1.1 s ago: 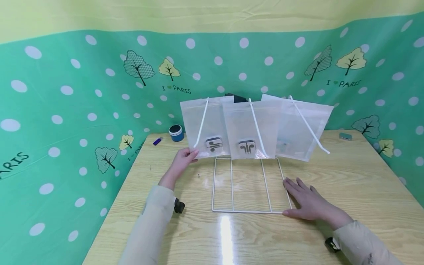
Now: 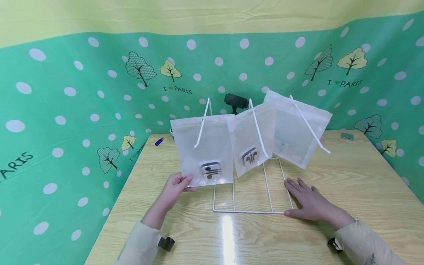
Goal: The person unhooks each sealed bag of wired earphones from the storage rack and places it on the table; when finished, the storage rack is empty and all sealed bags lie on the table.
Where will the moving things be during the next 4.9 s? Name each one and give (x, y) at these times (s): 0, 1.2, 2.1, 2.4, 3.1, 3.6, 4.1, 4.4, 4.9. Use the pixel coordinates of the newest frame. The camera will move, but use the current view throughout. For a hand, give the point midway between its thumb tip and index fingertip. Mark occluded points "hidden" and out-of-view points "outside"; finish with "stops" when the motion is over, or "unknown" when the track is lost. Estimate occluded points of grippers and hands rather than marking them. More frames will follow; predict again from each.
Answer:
clear sealed bag of black earphones: (205, 151) (183, 198) (171, 163) (187, 175) (195, 182) (192, 187) stops
left hand: (192, 176) (175, 201) (155, 188) (166, 196) (171, 199) (180, 178) (227, 166) (237, 162) (243, 159)

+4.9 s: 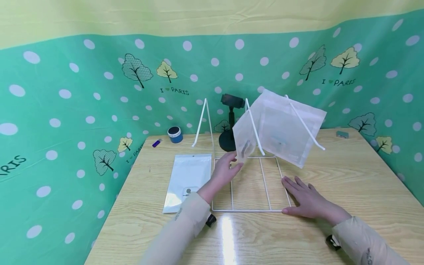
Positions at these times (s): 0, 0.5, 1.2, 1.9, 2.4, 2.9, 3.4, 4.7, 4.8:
clear sealed bag of black earphones: (246, 132) (246, 135) (254, 156) (259, 182) (223, 175) (126, 147) (135, 162) (150, 181) (151, 183)
left hand: (240, 158) (233, 158) (229, 175) (230, 197) (199, 189) (132, 175) (117, 183) unknown

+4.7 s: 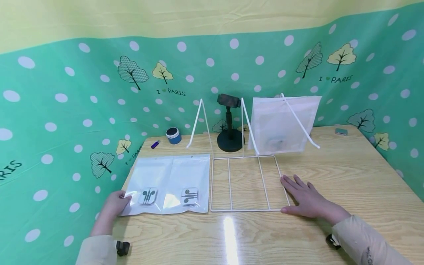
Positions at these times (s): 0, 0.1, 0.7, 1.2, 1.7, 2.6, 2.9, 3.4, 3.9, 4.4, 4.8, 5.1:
clear sealed bag of light blue earphones: (284, 125) (284, 125) (284, 125) (284, 125) (284, 125) (284, 125) (284, 125) (284, 125) (282, 126) (283, 127) (286, 134) (290, 140)

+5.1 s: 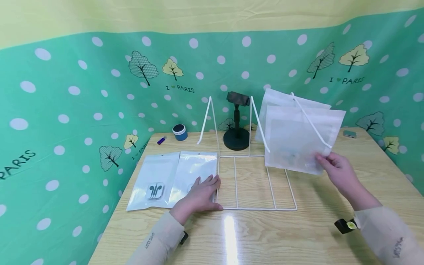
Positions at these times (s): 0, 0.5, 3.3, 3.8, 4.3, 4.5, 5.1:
clear sealed bag of light blue earphones: (301, 140) (311, 154) hidden hidden (322, 183) (323, 187) (323, 187)
right hand: (314, 158) (327, 173) unknown

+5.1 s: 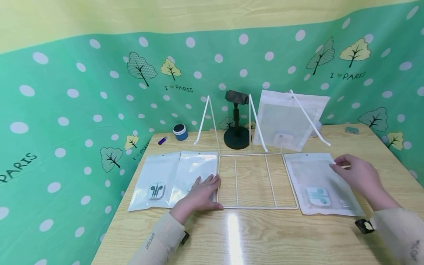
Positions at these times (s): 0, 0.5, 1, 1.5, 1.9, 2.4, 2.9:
clear sealed bag of pale pink earphones: (290, 121) (290, 121) (290, 121) (290, 122) (291, 122) (298, 130) (309, 145)
right hand: (333, 165) (312, 141) (304, 136) (303, 138) (306, 138) (320, 146) (335, 160)

